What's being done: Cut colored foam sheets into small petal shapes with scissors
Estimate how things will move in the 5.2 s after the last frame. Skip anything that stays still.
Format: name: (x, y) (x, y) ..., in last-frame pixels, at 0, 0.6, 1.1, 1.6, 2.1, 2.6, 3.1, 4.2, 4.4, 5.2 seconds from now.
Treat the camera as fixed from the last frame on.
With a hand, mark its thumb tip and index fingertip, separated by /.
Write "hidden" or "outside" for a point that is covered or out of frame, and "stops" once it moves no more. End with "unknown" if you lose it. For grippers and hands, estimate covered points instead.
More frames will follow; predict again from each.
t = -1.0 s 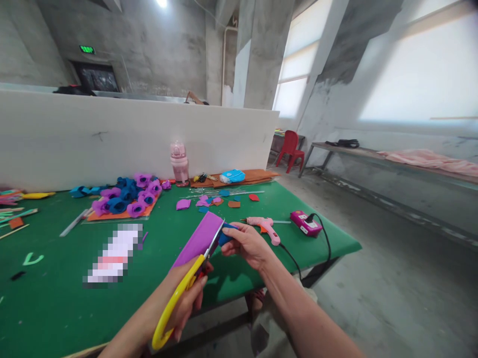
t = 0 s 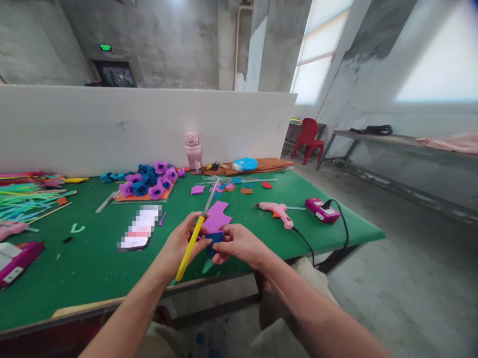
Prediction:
yellow and red handled scissors: (200, 223) (181, 221) (193, 221) (189, 226) (200, 249) (207, 253) (207, 253) (190, 226) (202, 232) (191, 227)
small stacked blue and purple foam piece: (215, 240) (205, 232) (227, 217) (234, 216) (238, 224) (236, 230) (237, 231) (225, 242) (220, 244) (220, 226)
left hand: (214, 239)/(209, 219) (205, 229)/(194, 211) (209, 231)/(206, 212) (207, 230)/(205, 217) (199, 253)/(207, 235) (199, 257)/(209, 242) (200, 263)/(212, 248) (206, 238)/(203, 220) (216, 247)/(213, 227) (215, 229)/(203, 216)
right hand: (208, 248)/(211, 243) (210, 226)/(210, 227) (225, 212)/(225, 211) (230, 210)/(232, 212) (232, 220)/(239, 221) (228, 225)/(236, 227) (228, 225)/(237, 226) (218, 239)/(226, 239) (213, 245)/(217, 243) (216, 226)/(214, 220)

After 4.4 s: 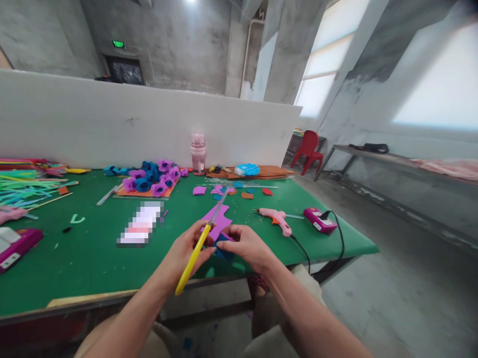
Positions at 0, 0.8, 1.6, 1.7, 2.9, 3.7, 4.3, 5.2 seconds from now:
yellow and red handled scissors: (205, 232) (195, 226) (203, 226) (204, 226) (211, 247) (212, 248) (211, 244) (191, 225)
small stacked blue and purple foam piece: (223, 245) (224, 228) (224, 238) (224, 238) (236, 228) (237, 228) (235, 226) (218, 223)
left hand: (218, 247)/(216, 227) (218, 230)/(207, 216) (219, 239)/(215, 221) (217, 239)/(215, 222) (203, 254)/(215, 235) (206, 255)/(218, 236) (213, 250)/(217, 245) (214, 226)/(202, 212)
right hand: (216, 245)/(219, 243) (220, 226)/(218, 221) (218, 234)/(218, 231) (219, 233)/(219, 231) (233, 220)/(233, 219) (234, 219)/(234, 218) (235, 220)/(234, 219) (242, 208)/(225, 214)

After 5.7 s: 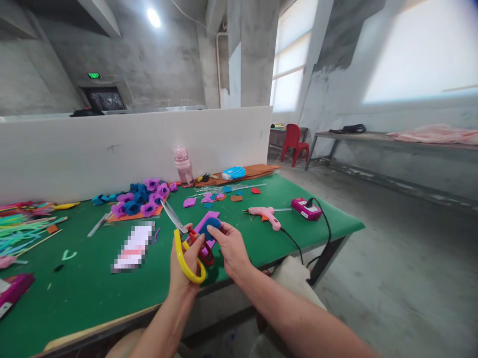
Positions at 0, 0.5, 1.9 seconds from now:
yellow and red handled scissors: (184, 239) (184, 239) (174, 302)
small stacked blue and purple foam piece: (211, 228) (208, 238) (229, 286)
left hand: (204, 233)/(191, 223) (205, 240)/(194, 225) (188, 309)/(188, 283)
right hand: (207, 227)/(208, 226) (206, 239)/(206, 243) (222, 286)/(224, 284)

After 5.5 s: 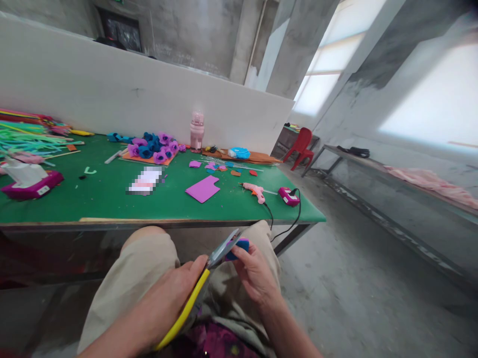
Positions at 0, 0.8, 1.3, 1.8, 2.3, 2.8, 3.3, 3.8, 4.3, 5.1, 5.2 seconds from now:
yellow and red handled scissors: (205, 275) (202, 278) (201, 281) (204, 264) (206, 250) (212, 248) (222, 252) (208, 239) (209, 240) (212, 260) (213, 263)
small stacked blue and purple foam piece: (238, 250) (238, 251) (239, 254) (239, 255) (230, 256) (222, 266) (222, 271) (239, 239) (235, 244) (248, 243) (248, 245)
left hand: (200, 288)/(213, 273) (197, 296)/(206, 293) (201, 300)/(204, 302) unknown
right hand: (231, 246)/(232, 246) (231, 250)/(233, 249) (232, 254)/(233, 251) (232, 254)/(232, 254) (224, 255)/(226, 255) (223, 260)/(221, 258) (217, 274)/(214, 268) (239, 238)/(238, 237) (233, 243)/(229, 241) (244, 242)/(242, 239) (243, 243)/(242, 240)

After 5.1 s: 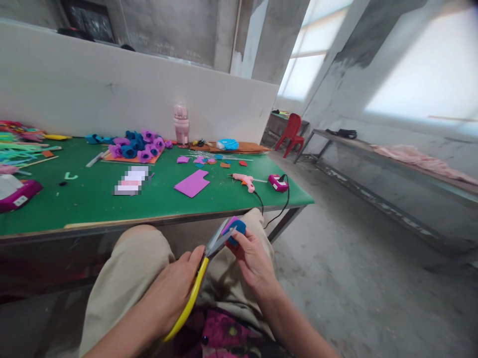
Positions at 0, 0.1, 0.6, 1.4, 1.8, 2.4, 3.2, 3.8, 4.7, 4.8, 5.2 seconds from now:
yellow and red handled scissors: (202, 251) (203, 253) (206, 265) (205, 266) (205, 266) (204, 267) (205, 267) (204, 270) (196, 249) (198, 249) (196, 260)
small stacked blue and purple foam piece: (235, 232) (235, 233) (236, 233) (236, 234) (237, 234) (236, 233) (231, 240) (231, 240) (216, 249) (218, 249) (226, 245)
right hand: (231, 231)/(230, 228) (231, 232)/(230, 229) (231, 232)/(230, 229) (231, 231)/(230, 229) (231, 232)/(230, 229) (230, 232)/(229, 227) (225, 239)/(223, 234) (225, 239)/(223, 236) (214, 247)/(213, 244) (217, 244)/(214, 242) (225, 238)/(224, 237)

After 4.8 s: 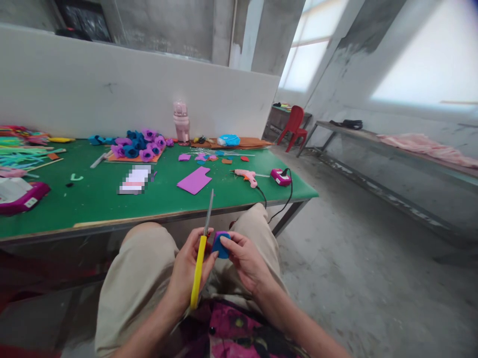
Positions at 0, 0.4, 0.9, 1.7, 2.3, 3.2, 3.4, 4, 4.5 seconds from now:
yellow and red handled scissors: (202, 244) (201, 254) (207, 266) (209, 266) (207, 268) (195, 256) (204, 250) (203, 248) (197, 260)
small stacked blue and purple foam piece: (222, 244) (230, 240) (230, 242) (232, 243) (231, 244) (230, 252) (222, 256) (221, 253) (232, 241)
left hand: (218, 252)/(212, 234) (207, 261)/(213, 244) (203, 280)/(214, 255) (203, 281)/(214, 252) (206, 286)/(215, 266) (208, 265)/(206, 246) (219, 260)/(214, 239) (218, 257)/(213, 238) (198, 267)/(206, 245)
right hand: (221, 239)/(218, 237) (228, 232)/(228, 232) (228, 233)/(226, 235) (229, 233)/(227, 233) (229, 235)/(227, 236) (224, 243)/(224, 244) (215, 250)/(216, 252) (216, 247)/(215, 248) (228, 233)/(227, 234)

